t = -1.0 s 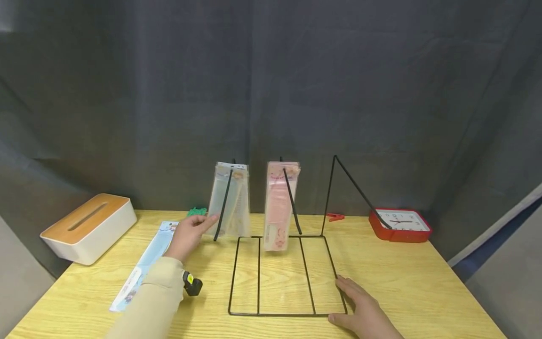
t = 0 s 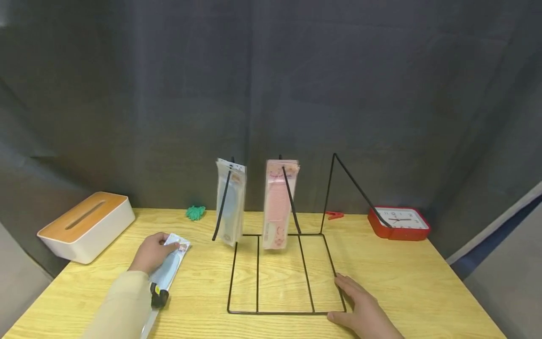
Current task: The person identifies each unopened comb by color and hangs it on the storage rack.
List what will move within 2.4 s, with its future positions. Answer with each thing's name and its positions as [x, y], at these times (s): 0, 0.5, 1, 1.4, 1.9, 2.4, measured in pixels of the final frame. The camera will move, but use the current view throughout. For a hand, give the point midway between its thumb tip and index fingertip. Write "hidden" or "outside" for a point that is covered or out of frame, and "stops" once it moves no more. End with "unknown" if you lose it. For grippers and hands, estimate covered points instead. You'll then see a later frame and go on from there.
blue comb in clear packaging: [164, 281] [176, 280] [215, 290] [213, 288] [225, 272] hidden
left hand: [186, 241] [204, 235] [221, 243] [225, 241] [231, 235] unknown

